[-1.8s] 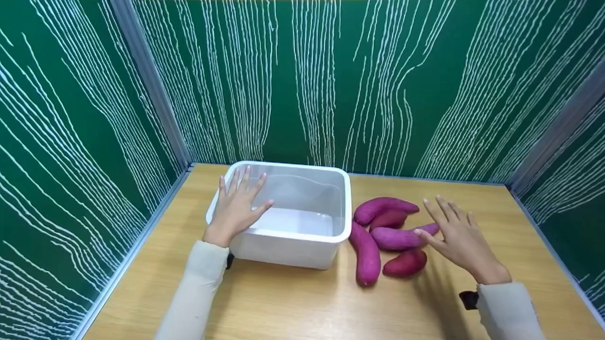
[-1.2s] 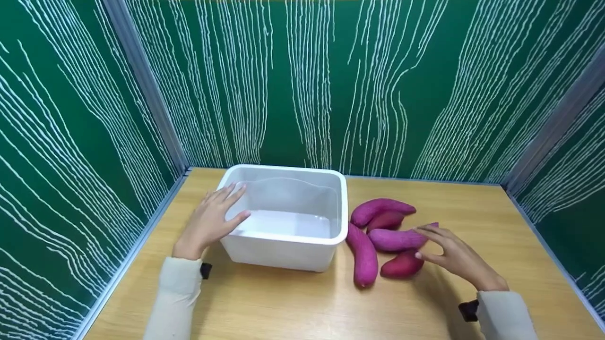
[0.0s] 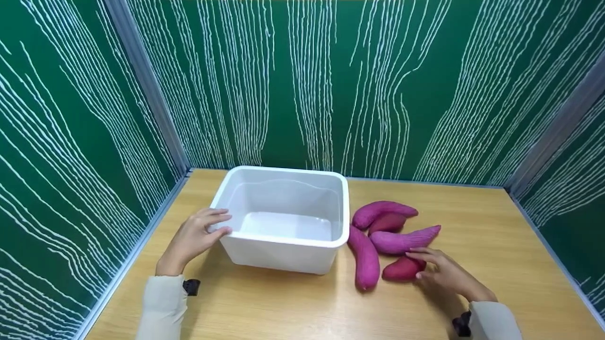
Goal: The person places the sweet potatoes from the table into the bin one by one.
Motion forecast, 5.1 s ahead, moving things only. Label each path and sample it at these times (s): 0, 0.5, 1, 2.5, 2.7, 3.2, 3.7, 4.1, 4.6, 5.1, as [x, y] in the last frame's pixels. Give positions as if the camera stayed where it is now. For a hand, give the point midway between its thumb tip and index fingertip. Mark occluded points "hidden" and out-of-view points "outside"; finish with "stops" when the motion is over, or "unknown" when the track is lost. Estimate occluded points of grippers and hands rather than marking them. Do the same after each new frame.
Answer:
small red sweet potato: [404, 269] [404, 269] [405, 270] [404, 269] [405, 269] [407, 269] [409, 268] [409, 266] [407, 253] [401, 240]
left hand: [243, 222] [239, 224] [249, 229] [253, 234] stops
right hand: [423, 262] [420, 261] [421, 262] [420, 263] [421, 264] [424, 265] [426, 264] [426, 261] [427, 250] [420, 238]

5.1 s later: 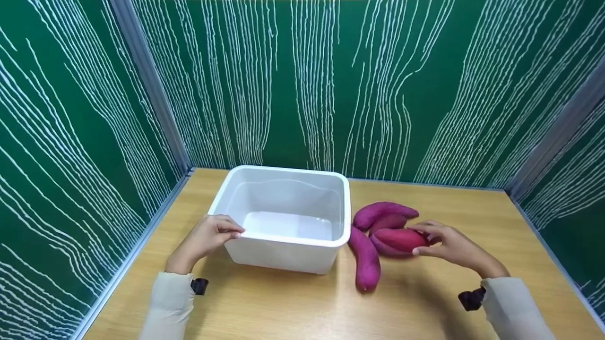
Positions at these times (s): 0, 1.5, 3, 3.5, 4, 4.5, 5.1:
small red sweet potato: [402, 240] [363, 204] [321, 193] [322, 192] [321, 192] [319, 193] [323, 238]
right hand: [421, 238] [383, 204] [340, 191] [340, 190] [339, 190] [336, 190] [343, 192]

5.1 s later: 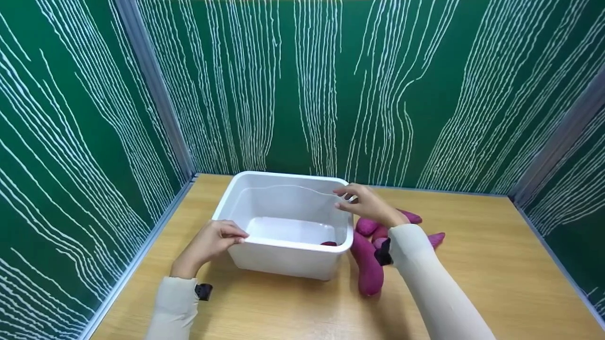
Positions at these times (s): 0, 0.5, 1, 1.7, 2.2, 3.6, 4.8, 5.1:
right hand: [346, 198] [351, 197] [360, 198] [375, 215] [383, 234] [383, 259] stops

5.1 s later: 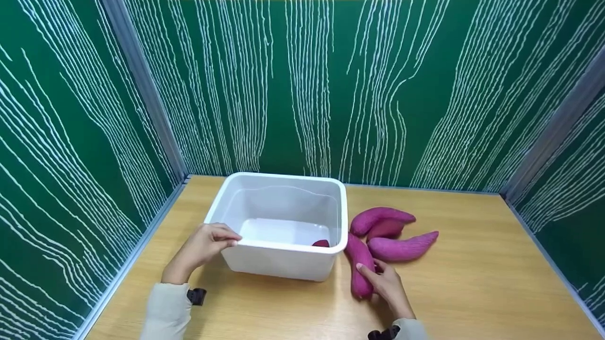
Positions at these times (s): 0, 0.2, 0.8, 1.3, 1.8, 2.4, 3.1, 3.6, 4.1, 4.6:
long curved purple sweet potato: [361, 263] [361, 263] [361, 262] [362, 259] [365, 253] [370, 242] [376, 229] [379, 217] [379, 207] [375, 201]
right hand: [377, 259] [377, 259] [377, 259] [378, 257] [381, 252] [386, 244] [394, 233] [395, 220] [397, 209] [394, 202]

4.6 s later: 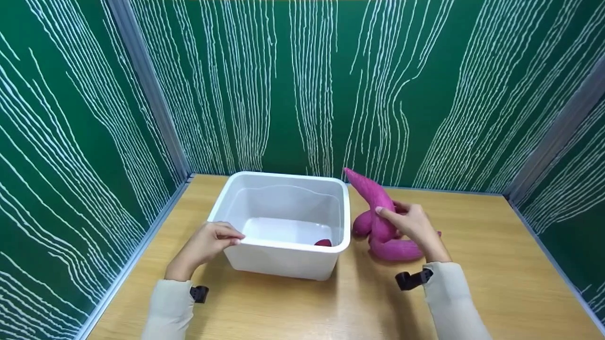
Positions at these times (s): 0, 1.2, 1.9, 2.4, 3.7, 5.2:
long curved purple sweet potato: [378, 200] [356, 190] [335, 189] [321, 192] [312, 198] [286, 235]
right hand: [397, 202] [373, 190] [352, 189] [338, 192] [328, 198] [327, 203]

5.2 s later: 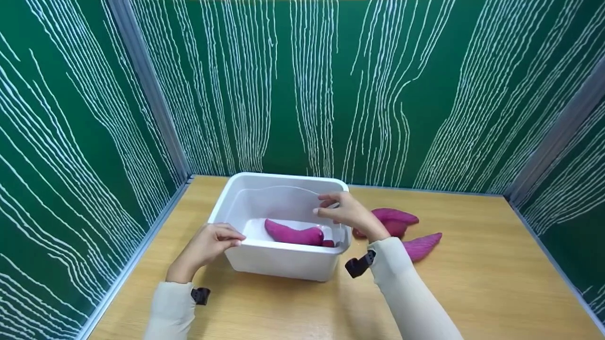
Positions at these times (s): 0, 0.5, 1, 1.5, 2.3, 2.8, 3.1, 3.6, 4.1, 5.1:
right hand: [328, 204] [330, 203] [339, 201] [360, 197] [394, 207] [412, 215] [425, 223] [439, 235] [433, 239] [424, 242]

